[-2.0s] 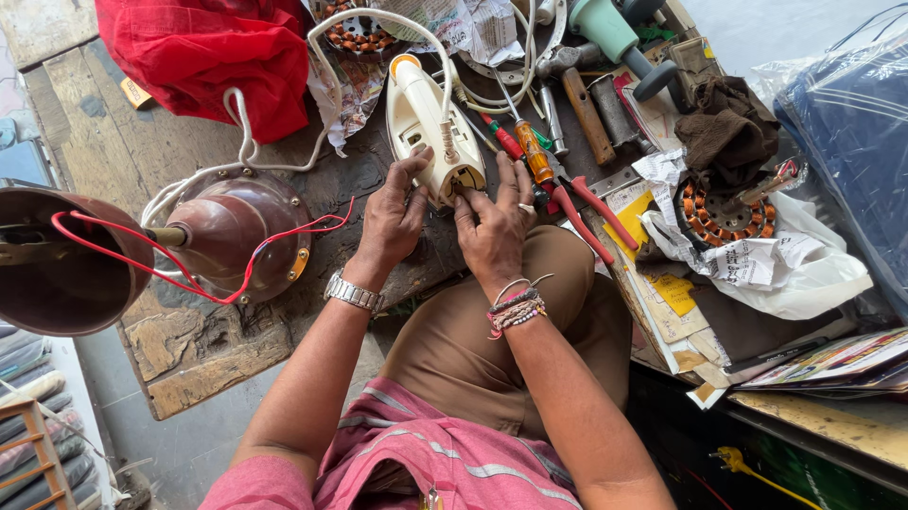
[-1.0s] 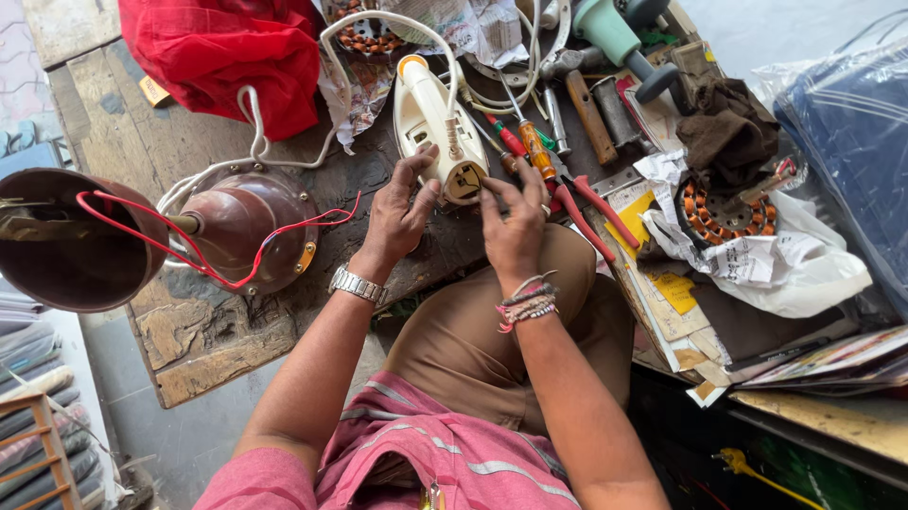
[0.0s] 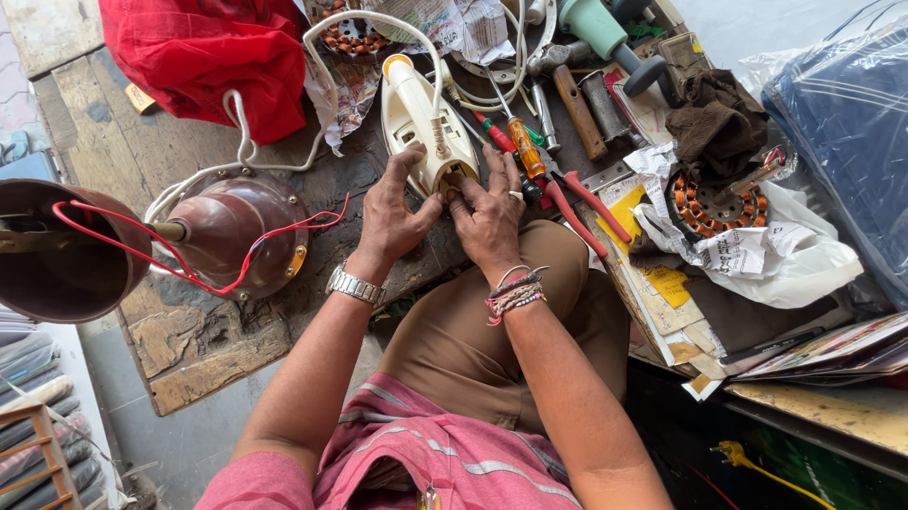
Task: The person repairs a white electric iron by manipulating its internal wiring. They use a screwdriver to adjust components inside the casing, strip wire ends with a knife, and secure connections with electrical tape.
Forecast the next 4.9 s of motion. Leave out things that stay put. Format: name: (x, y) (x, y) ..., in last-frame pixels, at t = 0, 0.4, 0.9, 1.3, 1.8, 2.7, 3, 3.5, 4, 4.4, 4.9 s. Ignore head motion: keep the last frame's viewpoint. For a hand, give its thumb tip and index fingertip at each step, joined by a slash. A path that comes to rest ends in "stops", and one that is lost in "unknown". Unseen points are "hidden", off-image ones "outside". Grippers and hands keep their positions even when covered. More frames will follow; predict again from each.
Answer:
left hand: (437, 198)/(417, 157) (436, 199)/(417, 159) (436, 198)/(420, 157) (434, 198)/(423, 160) (430, 199)/(423, 162) (415, 198)/(424, 167) (415, 201)/(425, 167) (351, 225)/(352, 212) (351, 264)/(353, 266) (441, 236)/(435, 229) (452, 229)/(454, 218)
right hand: (447, 199)/(450, 182) (452, 202)/(449, 183) (464, 215)/(438, 180) (464, 217)/(440, 175) (465, 222)/(447, 182) (494, 205)/(497, 184) (483, 206)/(492, 190) (495, 211)/(507, 196) (494, 213)/(499, 209) (459, 240)/(459, 219) (472, 231)/(471, 219)

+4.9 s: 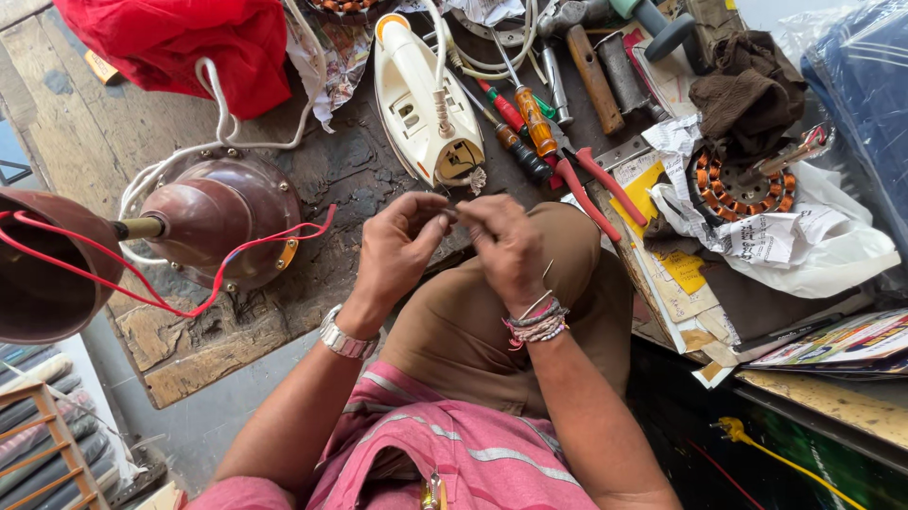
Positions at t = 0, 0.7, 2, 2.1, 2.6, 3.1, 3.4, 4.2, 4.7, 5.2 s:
white power cord: (299, 17) (299, 17) (300, 15) (301, 18) (327, 16) (295, 8) (298, 5) outside stops
short thin wire piece: (451, 211) (472, 200) hidden hidden hidden hidden hidden hidden hidden hidden
left hand: (444, 217)/(447, 205) (453, 207)/(450, 175) (471, 54)/(454, 59) (467, 42)/(451, 46) (458, 87)/(442, 79) (467, 16)/(445, 14) (469, 4)/(457, 14) (451, 211)/(448, 186) (456, 219)/(445, 195) (467, 198)/(456, 190)
right hand: (466, 219)/(465, 206) (479, 200)/(477, 187) (454, 207)/(453, 195) (454, 206)/(455, 194) (454, 200)/(456, 192) (469, 192)/(473, 182) (486, 177)/(488, 166) (461, 160)/(469, 163) (459, 160)/(468, 163) (465, 160)/(476, 152)

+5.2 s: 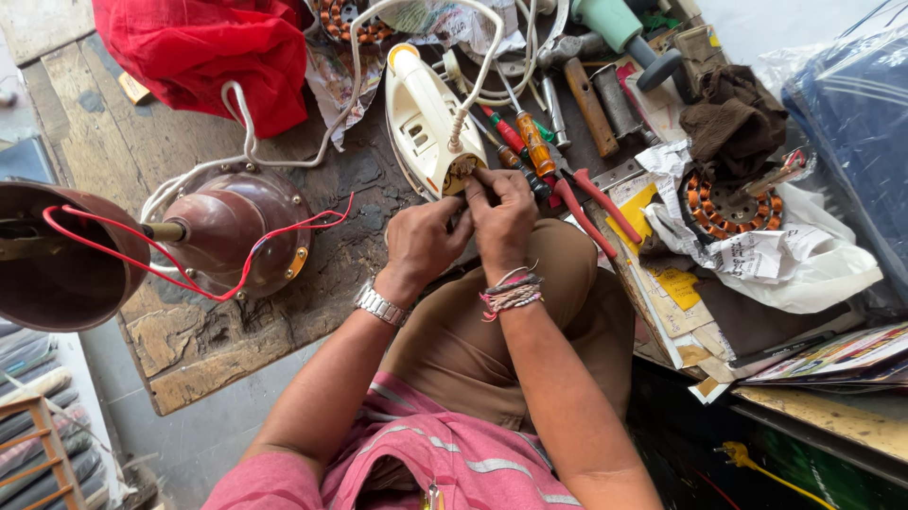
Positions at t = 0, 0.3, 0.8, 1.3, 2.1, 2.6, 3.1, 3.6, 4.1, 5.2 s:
left hand: (471, 213)/(461, 206) (460, 221)/(449, 216) (454, 198)/(456, 199) (459, 217)/(456, 211) (459, 216)/(460, 207) (456, 216)/(460, 216) (452, 216)/(455, 217) (452, 209)/(451, 215) (456, 211)/(458, 210) (441, 203)/(423, 189)
right hand: (469, 178)/(480, 171) (467, 176)/(476, 175) (473, 181)/(473, 185) (468, 181)/(470, 185) (469, 217)/(470, 208) (469, 218)/(472, 211) (467, 218)/(467, 208) (463, 217)/(482, 193) (465, 211)/(466, 199) (474, 196)/(478, 188)

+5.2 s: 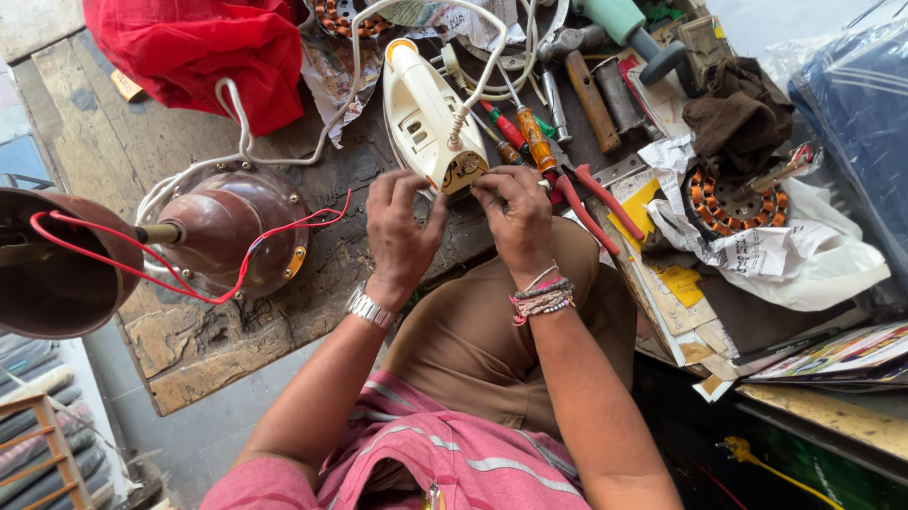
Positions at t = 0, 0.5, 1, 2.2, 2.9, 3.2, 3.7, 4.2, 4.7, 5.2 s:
white electric iron: (431, 118) (433, 114) (440, 99) stops
left hand: (442, 196)/(423, 182) (449, 177)/(436, 146) (442, 156)/(433, 129) (433, 202)/(437, 189) (448, 185)/(438, 179) (452, 182)/(439, 175) (452, 182)/(440, 175) (452, 179)/(442, 177) (438, 205)/(437, 195) (440, 207)/(446, 194)
right hand: (476, 189)/(480, 181) (477, 187)/(481, 179) (475, 188)/(479, 180) (479, 181)/(484, 174) (477, 181)/(483, 175) (477, 182)/(482, 176) (477, 181)/(481, 174) (476, 182)/(480, 174) (476, 188)/(480, 179) (467, 205)/(456, 192)

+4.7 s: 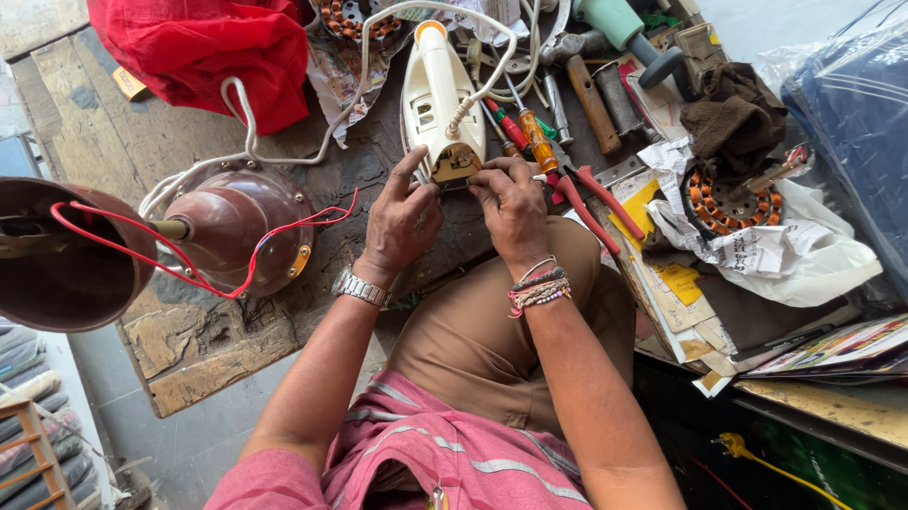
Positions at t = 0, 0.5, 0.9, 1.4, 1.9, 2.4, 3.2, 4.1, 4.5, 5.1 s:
red-handled pliers: (585, 194) (585, 194) (585, 194) (584, 171) (578, 170) (573, 173) (460, 236) (459, 240) (464, 242) (606, 234)
short thin wire piece: (453, 187) (445, 189) (455, 194) (469, 174) (469, 176) (467, 178) hidden hidden hidden (469, 182)
left hand: (434, 204)/(434, 193) (437, 205)/(442, 192) (445, 205)/(446, 195) (455, 188)/(457, 177) (462, 185)/(463, 178) (461, 185)/(462, 179) (458, 190)/(461, 181) (454, 195)/(456, 184) (457, 192)/(462, 187) (448, 189)/(454, 180)
right hand: (471, 186)/(475, 177) (463, 202)/(452, 190) (467, 198)/(463, 198) (589, 204)/(610, 180) (584, 206)/(599, 184) (571, 203)/(588, 190) (459, 254)/(444, 245) (444, 258)/(439, 250) (464, 253)/(450, 263) (584, 268)/(591, 247)

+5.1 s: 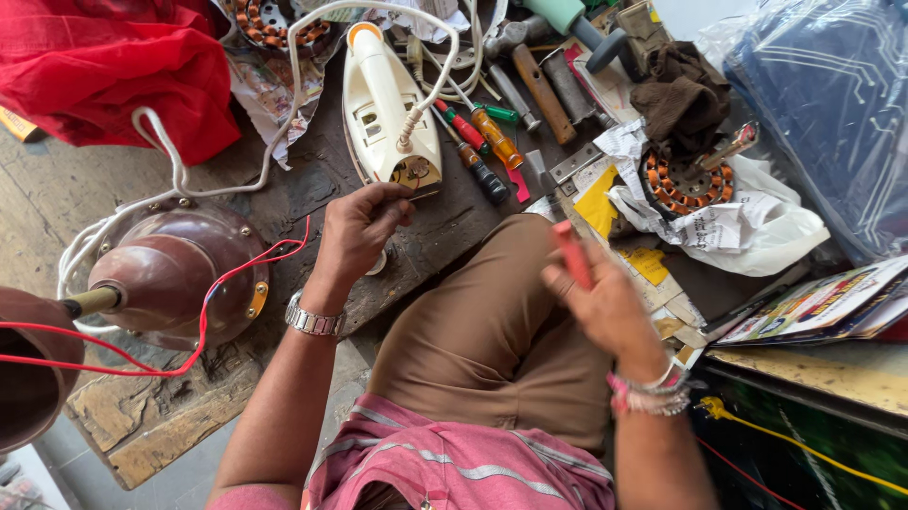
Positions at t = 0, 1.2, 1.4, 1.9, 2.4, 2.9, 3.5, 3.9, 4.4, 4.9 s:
red-handled pliers: (567, 244) (591, 208) stops
pink-handled knife: (518, 183) (518, 183) (518, 183) (518, 183) (518, 183) (512, 175) (514, 175) (507, 176) (436, 208) (454, 192)
short thin wire piece: (423, 195) (416, 202) (416, 206) (402, 202) (421, 198) (418, 192) (422, 192) (416, 188) hidden hidden
left hand: (401, 205)/(407, 194) (406, 207)/(406, 195) (405, 208)/(402, 191) (385, 214)/(381, 198) (415, 209)/(414, 202) (406, 193)/(415, 191) (407, 196)/(414, 193) (407, 195)/(415, 192) (411, 202)/(419, 198) (413, 206)/(419, 202)
right hand: (549, 276)/(554, 251) (420, 212)/(426, 203) (421, 213)/(428, 207) (421, 209)/(429, 207) (427, 201)/(431, 195) (504, 178)/(516, 161) (517, 184)/(526, 167) (506, 191)/(501, 171) (432, 217)/(435, 191) (444, 203)/(450, 181)

